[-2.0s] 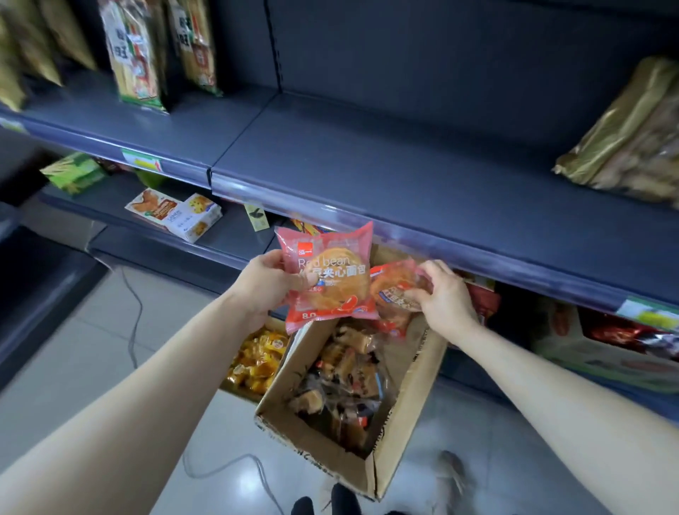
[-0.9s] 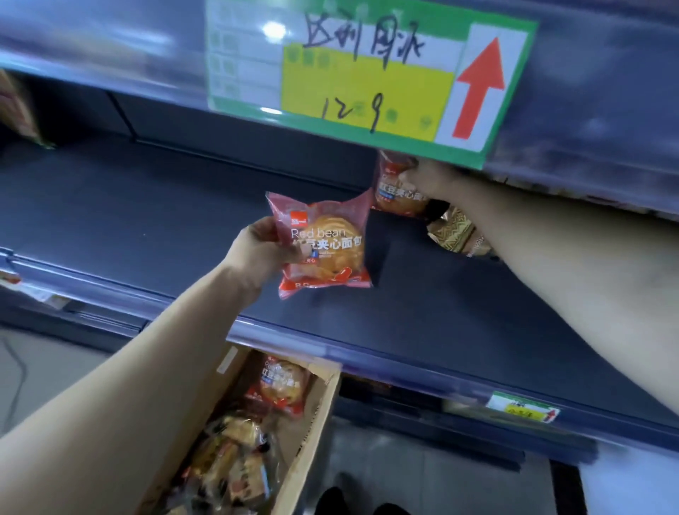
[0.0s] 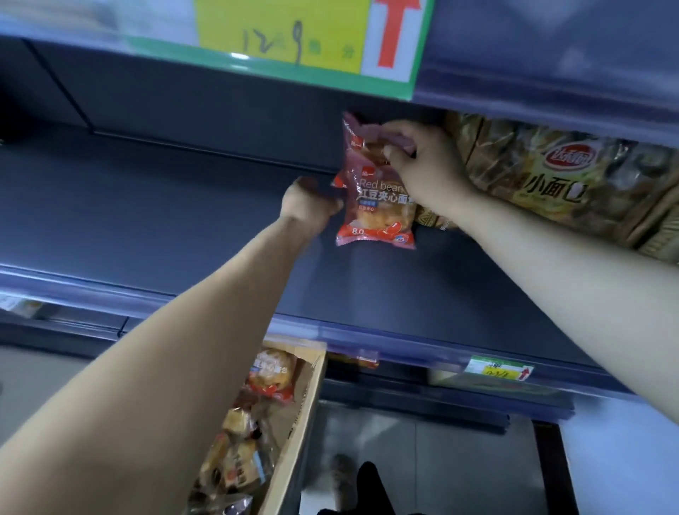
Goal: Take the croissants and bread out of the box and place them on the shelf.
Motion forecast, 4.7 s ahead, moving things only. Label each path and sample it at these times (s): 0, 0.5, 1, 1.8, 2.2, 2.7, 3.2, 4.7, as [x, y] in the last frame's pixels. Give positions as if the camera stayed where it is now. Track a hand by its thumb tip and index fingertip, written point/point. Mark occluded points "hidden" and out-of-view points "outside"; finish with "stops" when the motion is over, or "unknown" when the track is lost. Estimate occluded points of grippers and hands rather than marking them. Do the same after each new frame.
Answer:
pink red bean bread packet: [272, 373] [272, 373] [263, 370] [252, 326] [345, 242] [337, 246] stops
clear-wrapped toast packet: hidden hidden hidden [220, 485] [220, 485] [220, 485] [234, 467] [128, 312]
clear-wrapped toast packet: hidden hidden hidden [174, 480] [174, 480] [174, 480] [188, 461] outside
left hand: [341, 199]/[322, 190] [181, 393]/[180, 391] [180, 433]/[196, 420] [166, 395]/[175, 385] [202, 382]/[208, 384] [191, 451]/[201, 441] [192, 476]/[218, 431] outside
right hand: [384, 146]/[376, 132] [236, 390]/[236, 373] [260, 355]/[266, 363] [267, 331]/[279, 320] [358, 225]/[372, 223] [248, 382]/[244, 370] [238, 431]/[237, 397] [193, 284]/[191, 236]

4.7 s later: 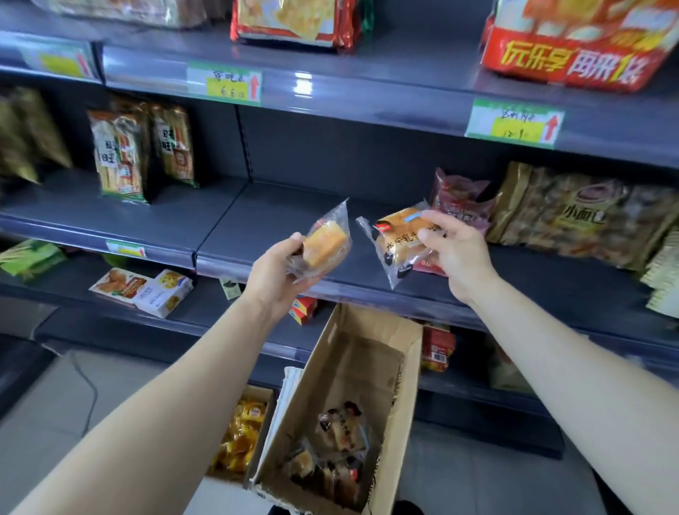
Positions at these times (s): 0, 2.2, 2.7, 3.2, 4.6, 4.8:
clear-wrapped toast packet: [403, 240] [394, 190] stops
clear-wrapped toast packet: [323, 244] [397, 207] [409, 201] [403, 210] stops
clear-wrapped toast packet: [342, 429] [342, 429] [342, 429] [342, 429] [393, 315] [402, 265]
clear-wrapped toast packet: [300, 463] [300, 463] [300, 463] [300, 463] [343, 329] [342, 295]
left hand: [300, 239]/[310, 245] [391, 227]/[377, 203] [384, 223]/[362, 203] [318, 357]/[325, 353] [323, 326]/[329, 322] [323, 288]/[329, 279]
right hand: [415, 237]/[417, 213] [410, 176]/[406, 177] [416, 179]/[409, 173] [348, 369]/[345, 367] [397, 302]/[392, 296] [418, 249]/[413, 257]

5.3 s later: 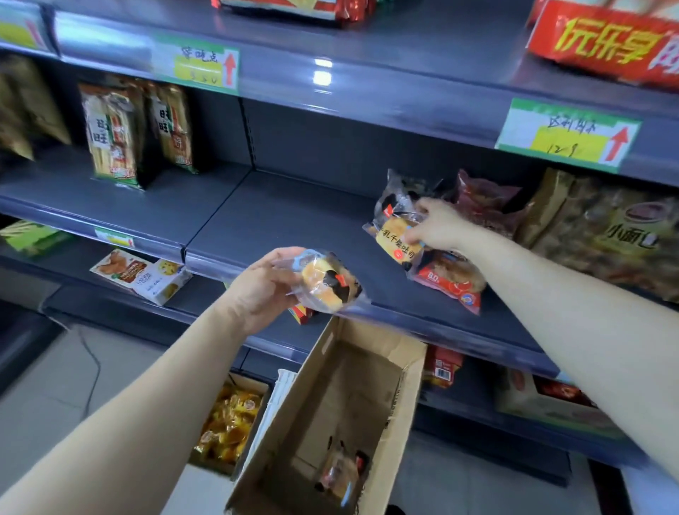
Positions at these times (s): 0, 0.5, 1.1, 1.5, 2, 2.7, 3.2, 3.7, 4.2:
clear-wrapped toast packet: [327, 281] [339, 247] [359, 241] [362, 247] [396, 240] [397, 246] stops
clear-wrapped toast packet: [341, 474] [341, 474] [341, 474] [341, 474] [341, 474] [341, 474] [342, 475] [342, 400] [379, 311]
left hand: [304, 280]/[312, 257] [315, 238]/[331, 243] [341, 249]/[347, 233] [368, 238]/[366, 225] [427, 229]/[433, 224] [335, 294]/[345, 293] [301, 405]/[312, 404] [283, 362]/[295, 360] [299, 317]/[307, 306]
right hand: [403, 237]/[413, 203] [401, 225]/[401, 197] [401, 194]/[400, 182] [417, 186]/[408, 183] [448, 196]/[437, 191] [351, 369]/[346, 367] [339, 453]/[345, 451] [338, 371]/[346, 383] [384, 287]/[402, 289]

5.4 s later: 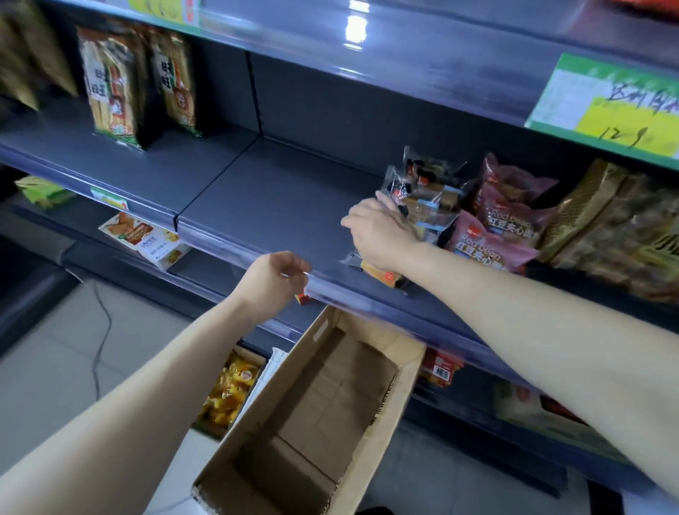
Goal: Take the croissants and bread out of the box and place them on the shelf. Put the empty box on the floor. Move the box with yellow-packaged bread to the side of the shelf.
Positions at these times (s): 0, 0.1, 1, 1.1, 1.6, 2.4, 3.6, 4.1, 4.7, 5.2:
long brown cardboard box: [316, 419] [316, 419] [320, 416] [308, 418] [165, 441] outside outside stops
square cardboard box with green trim: [230, 391] [230, 391] [230, 391] [230, 391] [230, 391] [230, 391] [200, 388] [229, 383] [200, 392] [115, 362]
left hand: [299, 276]/[309, 272] [305, 276]/[316, 273] [280, 389]/[270, 379] [272, 389]/[258, 379] [86, 442]/[70, 449] outside [41, 454]/[40, 447] [182, 382]/[175, 370] [131, 387]/[141, 383] outside
right hand: [359, 230]/[344, 223] [379, 203]/[360, 193] [343, 440]/[376, 440] [327, 437]/[353, 437] [173, 442]/[209, 425] outside [98, 425]/[110, 426] [229, 390]/[244, 392] [224, 396]/[235, 393] [151, 388]/[168, 380]

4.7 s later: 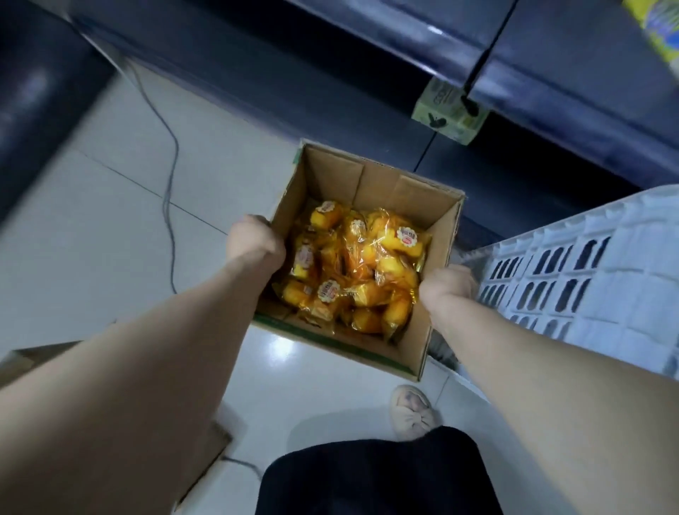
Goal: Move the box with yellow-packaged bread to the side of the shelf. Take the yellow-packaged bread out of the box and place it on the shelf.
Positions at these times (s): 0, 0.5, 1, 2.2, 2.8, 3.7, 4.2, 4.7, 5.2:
square cardboard box with green trim: [355, 260] [362, 110] hidden outside stops
yellow-wrapped bread roll: [398, 235] [398, 235] [398, 235] outside outside hidden hidden hidden hidden

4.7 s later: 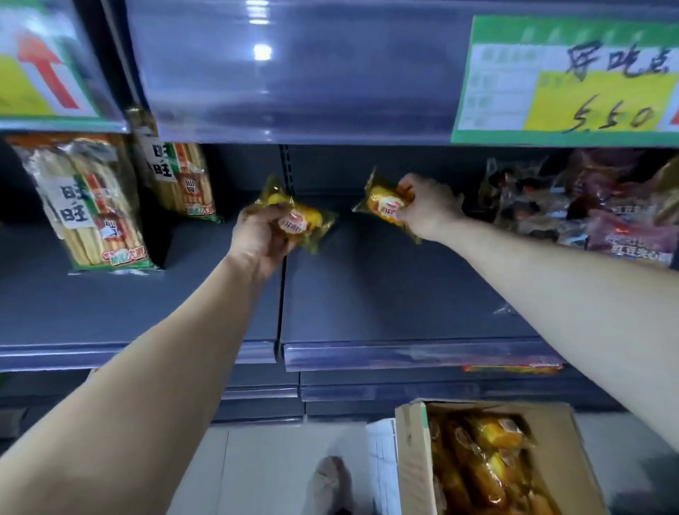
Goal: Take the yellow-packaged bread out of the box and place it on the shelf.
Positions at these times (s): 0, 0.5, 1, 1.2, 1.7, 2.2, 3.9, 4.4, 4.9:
yellow-wrapped bread roll: [294, 218] [321, 191] [318, 187] [318, 186] stops
yellow-wrapped bread roll: [388, 204] [372, 188] [369, 186] [373, 189] [382, 191] stops
yellow-wrapped bread roll: hidden hidden hidden hidden outside outside [427, 285] [363, 219] [342, 223]
yellow-wrapped bread roll: hidden hidden hidden hidden outside outside [547, 249] [441, 187] [442, 190]
left hand: [291, 212]/[291, 200] [311, 196]/[305, 198] [298, 187]/[282, 178] [295, 188]/[270, 182] [451, 340]/[458, 326] outside [391, 265]/[365, 249] [354, 227]/[327, 219] [327, 233]/[311, 225]
right hand: [397, 209]/[398, 187] [388, 189]/[380, 171] [393, 184]/[381, 164] [399, 191]/[395, 162] [511, 345]/[496, 326] outside/[527, 499] [517, 204]/[521, 211] [446, 189]/[449, 188] [456, 194]/[466, 195]

